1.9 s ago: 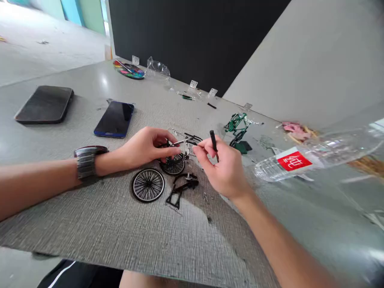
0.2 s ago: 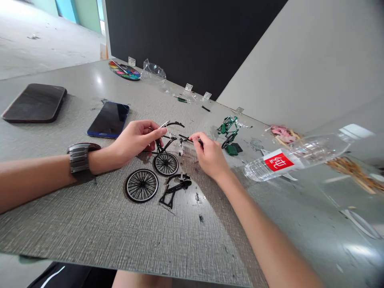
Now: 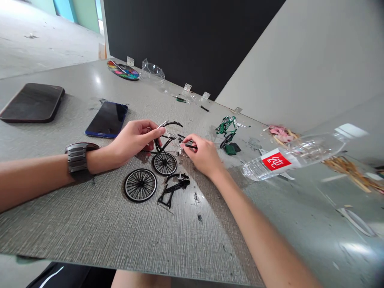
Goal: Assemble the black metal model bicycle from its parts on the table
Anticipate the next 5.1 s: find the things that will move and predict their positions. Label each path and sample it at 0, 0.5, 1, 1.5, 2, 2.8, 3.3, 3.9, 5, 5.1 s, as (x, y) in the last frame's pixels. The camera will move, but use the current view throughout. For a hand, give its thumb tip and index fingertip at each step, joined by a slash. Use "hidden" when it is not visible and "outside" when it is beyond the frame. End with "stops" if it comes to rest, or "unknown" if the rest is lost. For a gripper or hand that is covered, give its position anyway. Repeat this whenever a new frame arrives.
small black screwdriver: (190, 146) (189, 148) (185, 153) (187, 151) (171, 133) (194, 145) (186, 157) (172, 192) (169, 186) (170, 186)
spoked model bicycle wheel: (164, 163) (164, 163) (164, 163) (164, 163) (164, 163) (164, 163) (165, 156) (167, 152) stops
black U-shaped kickstand: (166, 198) (166, 198) (166, 198) (166, 198) (166, 198) (166, 198) (166, 198) (161, 191) (162, 178) (162, 174)
black model luggage rack: (179, 183) (179, 183) (179, 183) (179, 183) (179, 183) (179, 183) (173, 174) (174, 167) stops
left hand: (168, 129)/(160, 139) (168, 129)/(160, 139) (168, 131)/(161, 140) (166, 128)/(159, 136) (163, 122)/(156, 133) (163, 126)/(157, 135) stops
right hand: (185, 145)/(184, 145) (185, 147)/(182, 148) (183, 152)/(173, 149) (181, 151)/(176, 151) (165, 135)/(169, 137) (187, 145)/(184, 144) (173, 160)/(174, 159) (163, 204)/(164, 199) (163, 194)/(163, 194) (164, 193)/(166, 192)

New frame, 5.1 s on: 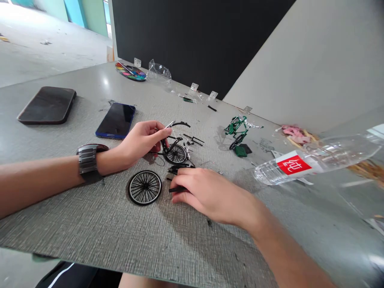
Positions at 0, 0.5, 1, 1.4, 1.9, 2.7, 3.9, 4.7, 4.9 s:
black model bicycle frame: (168, 141) (169, 141) (169, 143) (169, 146) (169, 145) (169, 147) (169, 151) (169, 154) (169, 154)
small black screwdriver: (178, 190) (203, 150) (200, 153) (195, 155) (197, 151) (192, 156) (188, 161) stops
left hand: (174, 130)/(166, 139) (176, 131)/(168, 140) (177, 132)/(170, 141) (180, 141)/(173, 146) (180, 140)/(172, 145) (180, 143)/(173, 148) (181, 144)/(171, 153) (181, 147)/(171, 155) (181, 148)/(170, 155)
right hand: (172, 197)/(174, 196) (187, 149)/(184, 150) (184, 149)/(181, 151) (180, 152)/(177, 156) (180, 154)/(180, 154) (179, 156)/(180, 155) (176, 161)/(178, 162) (173, 164)/(178, 165) (174, 164)/(178, 165)

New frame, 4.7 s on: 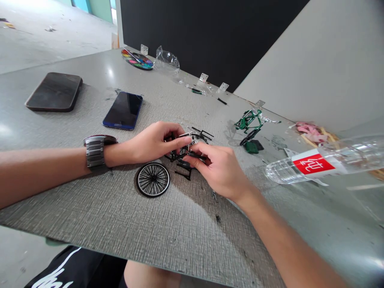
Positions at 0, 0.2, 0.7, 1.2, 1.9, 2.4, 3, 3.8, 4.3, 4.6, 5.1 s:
black model bicycle frame: (179, 147) (179, 148) (179, 147) (179, 149) (180, 150) (179, 149) (179, 145) (178, 141) stops
small black screwdriver: (198, 157) (198, 156) (198, 157) (197, 160) (196, 160) (197, 159) (206, 154) (214, 151) (200, 166) (200, 165) (210, 159)
left hand: (192, 140)/(181, 148) (192, 142)/(180, 148) (192, 141)/(181, 149) (191, 143)/(181, 149) (190, 145)/(179, 150) (191, 143)/(180, 149) (194, 140)/(181, 148) (191, 133)/(182, 143) (191, 132)/(181, 142) stops
right hand: (183, 158)/(188, 159) (183, 158)/(187, 159) (183, 159)/(188, 158) (182, 160)/(185, 160) (181, 161)/(184, 161) (182, 159)/(186, 160) (191, 154)/(192, 150) (197, 156)/(202, 158) (184, 184)/(189, 171) (184, 183)/(190, 172) (193, 174)/(194, 167)

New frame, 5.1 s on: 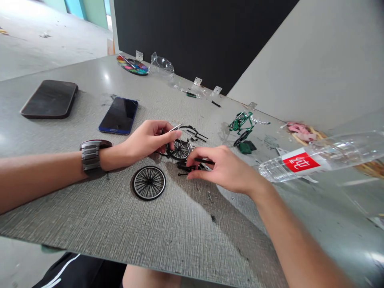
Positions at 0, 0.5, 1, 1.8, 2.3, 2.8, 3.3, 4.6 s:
small black screwdriver: (204, 161) (212, 148) (216, 147) (199, 161) (200, 164) (191, 177) (206, 151) (204, 151)
black U-shaped kickstand: (185, 171) (176, 189) stops
black model luggage rack: (187, 165) (187, 165) (187, 165) (189, 173) (199, 182) (197, 176) (196, 171) (196, 171)
right hand: (187, 176)/(189, 169) (198, 150)/(199, 151) (207, 148)/(203, 150) (186, 171)/(186, 165) (185, 170)/(189, 170) (180, 183)/(182, 187) (190, 149)/(187, 148) (186, 147)/(184, 148)

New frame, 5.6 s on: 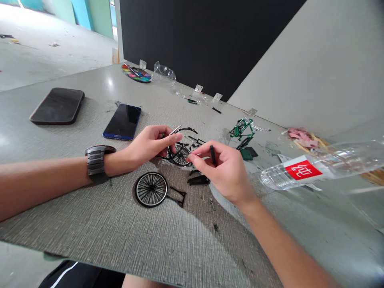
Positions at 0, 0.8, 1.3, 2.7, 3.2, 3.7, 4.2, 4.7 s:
small black screwdriver: (214, 156) (216, 156) (215, 157) (206, 153) (204, 162) (196, 163) (190, 164) (193, 162)
spoked model bicycle wheel: (181, 155) (181, 155) (181, 155) (181, 155) (181, 155) (182, 155) (189, 153) (191, 153)
left hand: (184, 136)/(173, 146) (185, 137)/(175, 147) (185, 135)/(175, 146) (188, 144)/(177, 151) (188, 146)/(177, 153) (179, 129)/(170, 139) (181, 132)/(171, 142) (182, 132)/(172, 143)
right hand: (190, 156)/(193, 159) (189, 153)/(196, 157) (188, 154)/(194, 157) (195, 151)/(193, 154) (187, 156)/(192, 155) (172, 174)/(167, 162) (189, 163)/(181, 159) (191, 161)/(184, 159)

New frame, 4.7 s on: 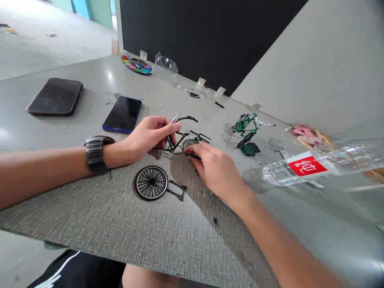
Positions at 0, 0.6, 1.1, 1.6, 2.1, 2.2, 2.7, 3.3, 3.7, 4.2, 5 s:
black model bicycle frame: (175, 138) (175, 139) (175, 140) (176, 142) (177, 144) (177, 145) (179, 149) (180, 155) (179, 154) (179, 151) (178, 150)
small black screwdriver: (194, 157) (196, 157) (196, 157) (201, 156) (201, 156) (201, 156) (200, 156) (196, 161) (198, 158) (211, 144) (212, 145)
spoked model bicycle wheel: (193, 147) (195, 146) (196, 148) (196, 150) (196, 151) (196, 152) (196, 155) (195, 160) stops
left hand: (184, 125)/(173, 136) (184, 126)/(173, 137) (184, 126)/(174, 137) (184, 130)/(175, 141) (185, 131)/(176, 142) (187, 136)/(178, 144) (190, 142)/(179, 149) (193, 151)/(180, 155) (192, 148)/(179, 153) (190, 144)/(179, 151) (190, 140)/(180, 148)
right hand: (192, 156)/(186, 153) (191, 156)/(192, 157) (195, 156)/(191, 151) (193, 156)/(193, 150) (192, 155)/(193, 153) (193, 155)/(194, 153) (194, 155)/(193, 152) (190, 158)/(189, 153) (192, 155)/(191, 155) (200, 147)/(204, 146) (208, 146)/(206, 146)

